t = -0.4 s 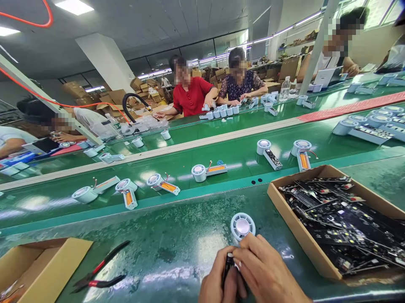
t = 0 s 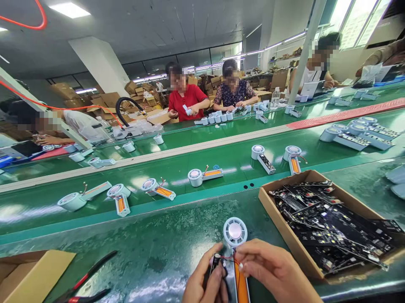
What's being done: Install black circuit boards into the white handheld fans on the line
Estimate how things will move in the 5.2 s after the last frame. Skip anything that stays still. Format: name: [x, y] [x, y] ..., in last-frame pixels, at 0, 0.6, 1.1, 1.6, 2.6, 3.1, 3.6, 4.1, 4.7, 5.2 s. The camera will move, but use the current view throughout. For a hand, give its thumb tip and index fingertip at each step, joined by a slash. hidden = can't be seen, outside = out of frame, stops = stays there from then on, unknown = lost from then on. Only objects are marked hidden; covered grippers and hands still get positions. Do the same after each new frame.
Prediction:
left hand: [221, 261]/[220, 246] [221, 262]/[220, 241] [219, 255]/[220, 261] unknown
right hand: [247, 265]/[237, 258] [230, 249]/[217, 237] [225, 254]/[210, 228] [230, 258]/[221, 255] [233, 254]/[231, 269] [232, 256]/[226, 266] [236, 253]/[233, 263] [235, 255]/[232, 267] [236, 252]/[234, 268] [246, 250]/[239, 261]

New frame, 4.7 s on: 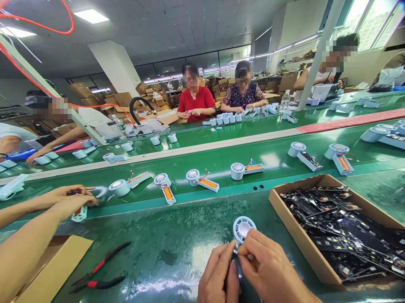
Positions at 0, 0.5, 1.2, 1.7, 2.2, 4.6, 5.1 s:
pale blue-white handheld fan with orange battery: [244, 234] [244, 234] [244, 234] [244, 234] [244, 234] [244, 234] [250, 247]
black circuit board: [232, 265] [232, 260] [229, 259] [225, 264] hidden [230, 258] [263, 224]
left hand: [235, 261]/[238, 242] [237, 261]/[236, 243] [232, 258]/[230, 240] [237, 257]/[239, 262] unknown
right hand: [247, 250]/[246, 266] [259, 248]/[252, 258] [250, 255]/[239, 246] [246, 255]/[243, 266] [250, 258]/[242, 266] [249, 251]/[230, 251] [264, 234]/[254, 221]

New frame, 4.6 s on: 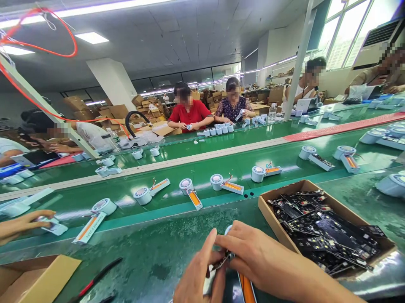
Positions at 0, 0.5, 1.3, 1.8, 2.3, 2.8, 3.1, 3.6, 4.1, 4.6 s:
pale blue-white handheld fan with orange battery: [233, 237] [239, 254] stops
black circuit board: [218, 263] [249, 229] [255, 263] [260, 259] [262, 266] [264, 273] [265, 271] [263, 274] [260, 276] [264, 285]
left hand: [219, 258]/[209, 233] [242, 255]/[243, 245] [241, 258]/[237, 238] [241, 258]/[235, 233] [240, 260]/[234, 231] [244, 261]/[231, 228] [241, 257]/[232, 228] [233, 260]/[227, 234] [238, 257]/[229, 231] [245, 260]/[229, 234]
right hand: [236, 255]/[218, 257] [250, 239]/[241, 227] [271, 268]/[257, 268] [264, 261]/[262, 270] [259, 271]/[263, 268] [256, 278]/[248, 268] [255, 267]/[253, 260] unknown

